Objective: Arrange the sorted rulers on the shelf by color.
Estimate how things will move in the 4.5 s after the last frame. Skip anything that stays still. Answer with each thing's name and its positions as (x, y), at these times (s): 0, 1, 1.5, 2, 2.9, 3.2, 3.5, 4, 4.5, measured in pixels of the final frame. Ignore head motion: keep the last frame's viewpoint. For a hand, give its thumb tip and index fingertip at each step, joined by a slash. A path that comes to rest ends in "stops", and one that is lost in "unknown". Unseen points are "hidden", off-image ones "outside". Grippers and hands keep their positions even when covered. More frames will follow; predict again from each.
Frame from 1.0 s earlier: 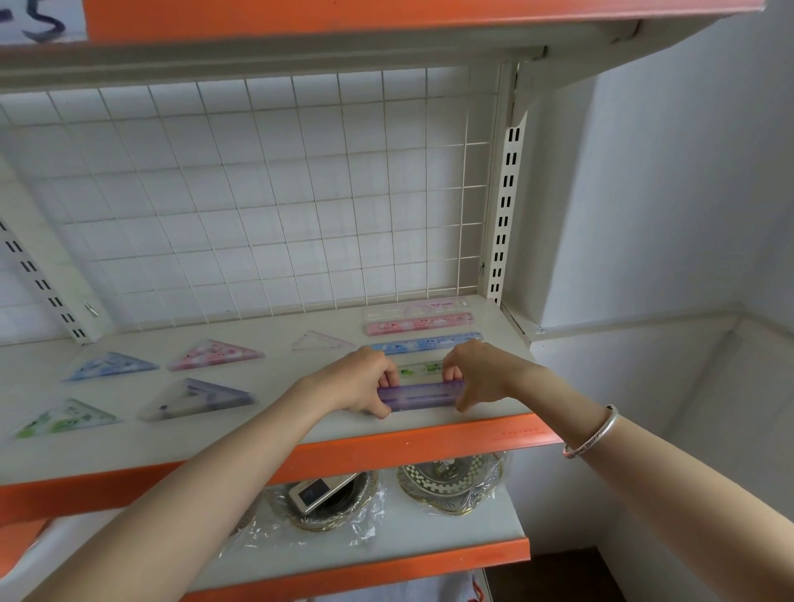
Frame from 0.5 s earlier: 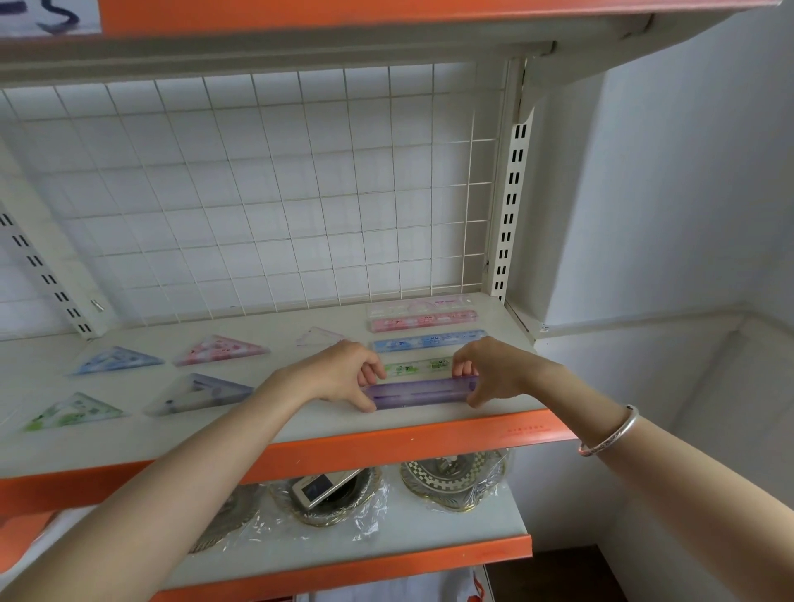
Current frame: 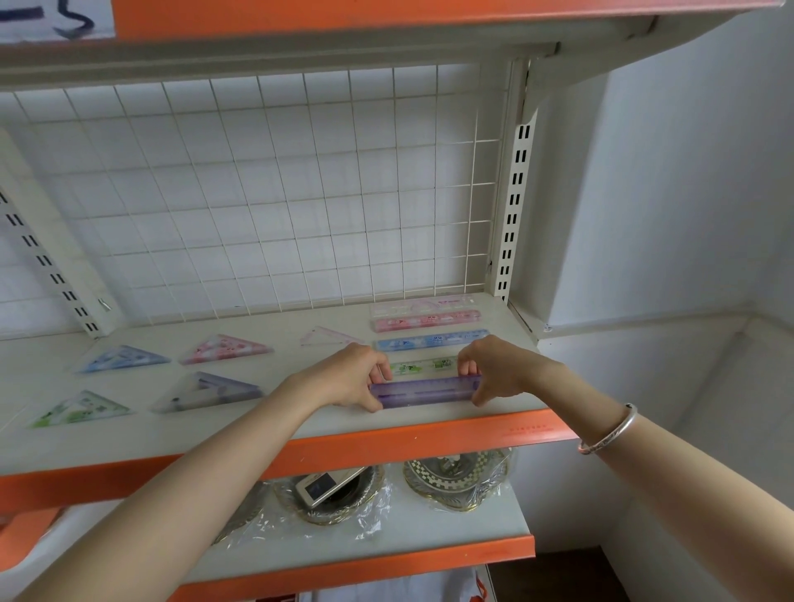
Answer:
left hand: (380, 408)/(389, 378) (369, 414)/(368, 374) (385, 405)/(383, 386) (386, 407)/(386, 386) (413, 365)/(398, 349) (419, 336)/(403, 317) (395, 309)/(386, 294) (318, 287)/(318, 268) (260, 287)/(265, 265)
right hand: (472, 398)/(459, 376) (479, 400)/(467, 373) (478, 397)/(467, 374) (481, 400)/(470, 375) (455, 358)/(460, 342) (455, 332)/(458, 317) (442, 312)/(440, 294) (377, 286)/(377, 262) (323, 284)/(328, 263)

